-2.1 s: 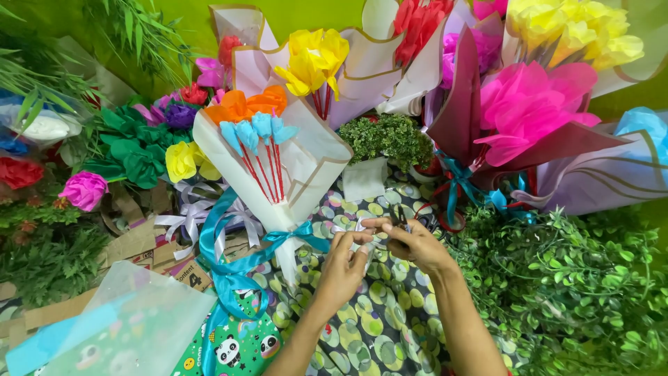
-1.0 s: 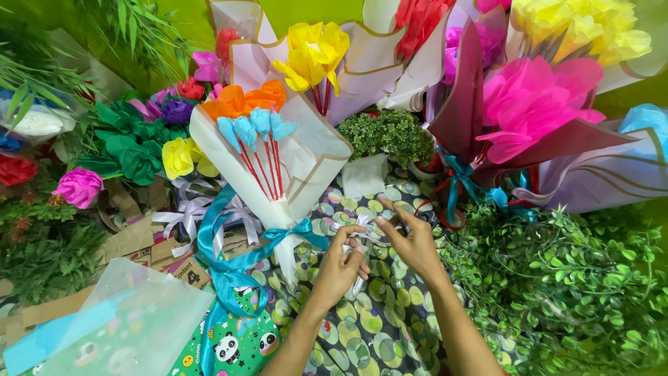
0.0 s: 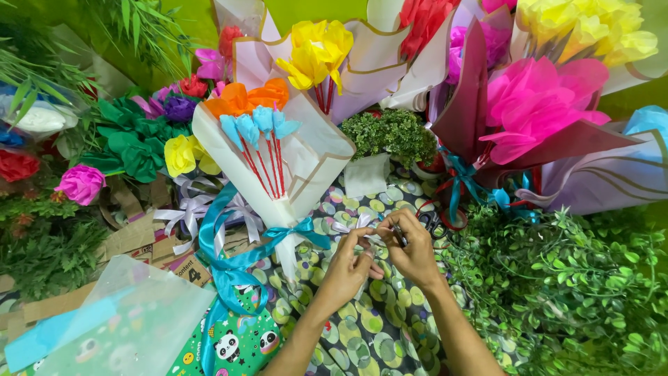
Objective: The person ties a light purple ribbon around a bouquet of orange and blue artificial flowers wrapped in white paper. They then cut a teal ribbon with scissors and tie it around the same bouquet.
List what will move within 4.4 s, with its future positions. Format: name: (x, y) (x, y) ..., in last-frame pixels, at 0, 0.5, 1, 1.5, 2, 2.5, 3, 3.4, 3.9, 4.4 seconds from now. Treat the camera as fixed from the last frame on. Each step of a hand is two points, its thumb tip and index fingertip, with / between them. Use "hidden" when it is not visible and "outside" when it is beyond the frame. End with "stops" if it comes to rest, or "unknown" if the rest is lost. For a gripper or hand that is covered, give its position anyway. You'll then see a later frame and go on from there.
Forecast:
roll of clear tape: (359, 284) (360, 285) hidden hidden hidden (350, 227) (365, 225) (415, 269) (415, 270) (419, 274)
small dark metal snips: (400, 236) (402, 229) (379, 247) (386, 244) (378, 246) (385, 248) (407, 238) (441, 245) (420, 257) hidden
left hand: (371, 250)/(376, 231) (365, 250)/(371, 227) (360, 248)/(370, 222) (353, 244)/(358, 215) (356, 249)/(354, 213) (363, 242)/(333, 213) (374, 241)/(340, 211) (354, 238)/(342, 210) (350, 250)/(352, 226) (361, 260)/(371, 252)
right hand: (380, 227)/(382, 230) (379, 224)/(382, 205) (369, 249)/(372, 259) (372, 244)/(372, 245) (376, 251)/(372, 246) (378, 245)/(376, 238) (385, 236)/(378, 222) (423, 249)/(417, 247) (419, 274)/(423, 264) (366, 249)/(364, 246)

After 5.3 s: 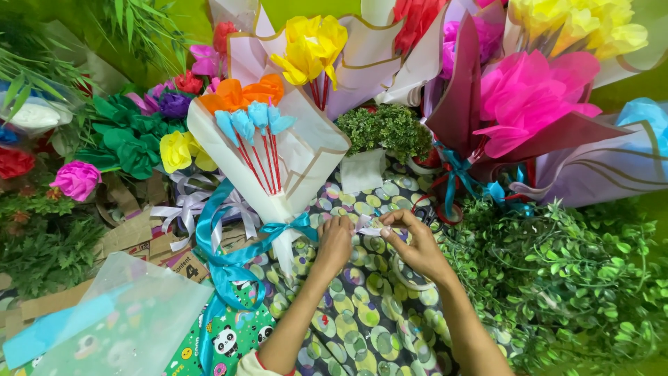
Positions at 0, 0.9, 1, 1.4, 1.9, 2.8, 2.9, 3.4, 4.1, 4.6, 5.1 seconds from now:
light purple ribbon bow: (361, 228) (367, 239) (368, 233) (354, 228) (348, 227) (342, 236) (344, 244) (324, 255) (286, 230) (273, 223) (273, 223)
left hand: (352, 232)/(349, 233) (368, 256)/(363, 246) (365, 244)/(361, 236) (350, 229)/(349, 229) (353, 232)/(353, 231) (338, 244)/(338, 240) (339, 254)/(340, 248) (302, 257)/(299, 240) (280, 220)/(252, 207) (254, 236)/(234, 215) (263, 234)/(261, 235)
right hand: (383, 231)/(385, 223) (367, 239)/(383, 185) (368, 230)/(383, 183) (378, 222)/(375, 212) (360, 239)/(363, 234) (353, 245)/(359, 195) (349, 255)/(342, 239) (329, 258)/(329, 260) (294, 235)/(296, 228) (280, 220)/(281, 218) (282, 221)/(283, 219)

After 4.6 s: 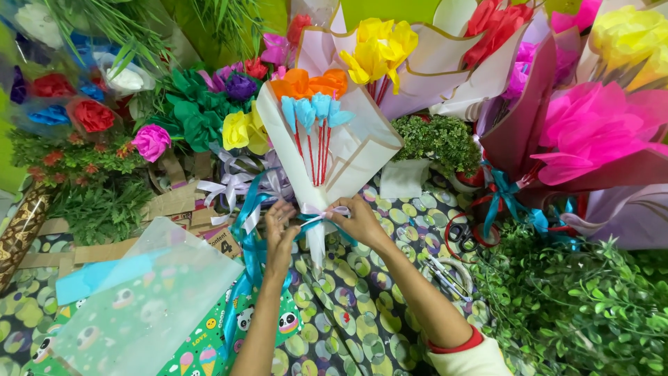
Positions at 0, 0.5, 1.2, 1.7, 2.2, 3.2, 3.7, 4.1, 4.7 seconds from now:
left hand: (299, 225)/(281, 201) (307, 225)/(305, 225) (313, 219)/(299, 215) (309, 220)/(307, 226) (309, 220)/(303, 213) (318, 216)/(307, 209) (320, 215)/(301, 207) (319, 214)/(302, 205) (329, 208)/(302, 202)
right hand: (327, 214)/(327, 212) (328, 215)/(328, 214) (329, 215)/(330, 212) (330, 215)/(329, 213) (331, 216)/(329, 214) (327, 208)/(327, 204) (326, 206)/(328, 203) (324, 203)/(333, 192) (347, 189)/(358, 172)

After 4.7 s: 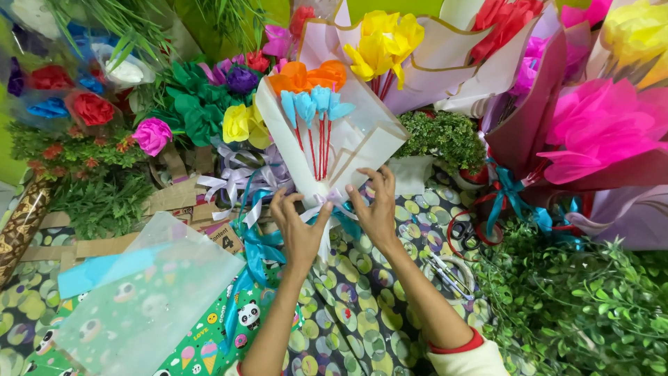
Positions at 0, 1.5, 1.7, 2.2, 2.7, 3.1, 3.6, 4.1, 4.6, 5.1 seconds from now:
left hand: (329, 205)/(302, 199) (331, 196)/(298, 180) (328, 198)/(299, 183) (322, 197)/(301, 184) (330, 211)/(303, 194) (328, 212)/(307, 194) (327, 205)/(302, 190) (326, 208)/(304, 193) (328, 204)/(295, 193) (325, 208)/(301, 193)
right hand: (347, 186)/(359, 169) (338, 213)/(342, 209) (334, 212)/(341, 210) (344, 208)/(379, 181) (335, 207)/(329, 203) (334, 205)/(329, 204) (334, 205)/(326, 201) (333, 210)/(326, 205) (323, 199)/(325, 194) (325, 198)/(328, 195)

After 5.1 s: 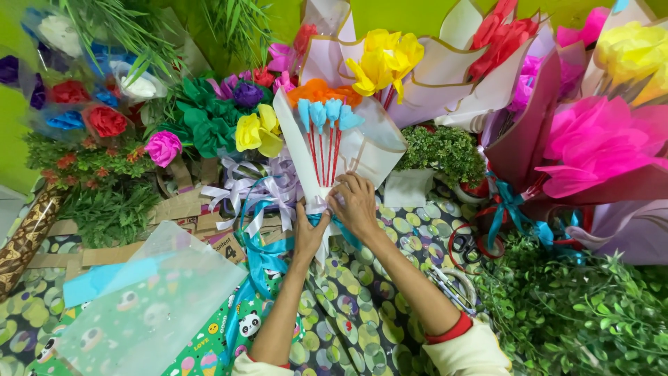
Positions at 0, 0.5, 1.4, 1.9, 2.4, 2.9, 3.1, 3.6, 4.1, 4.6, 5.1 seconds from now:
right hand: (330, 198)/(333, 196) (335, 201)/(335, 195) (328, 202)/(333, 201) (334, 189)/(338, 190) (343, 203)/(338, 202) stops

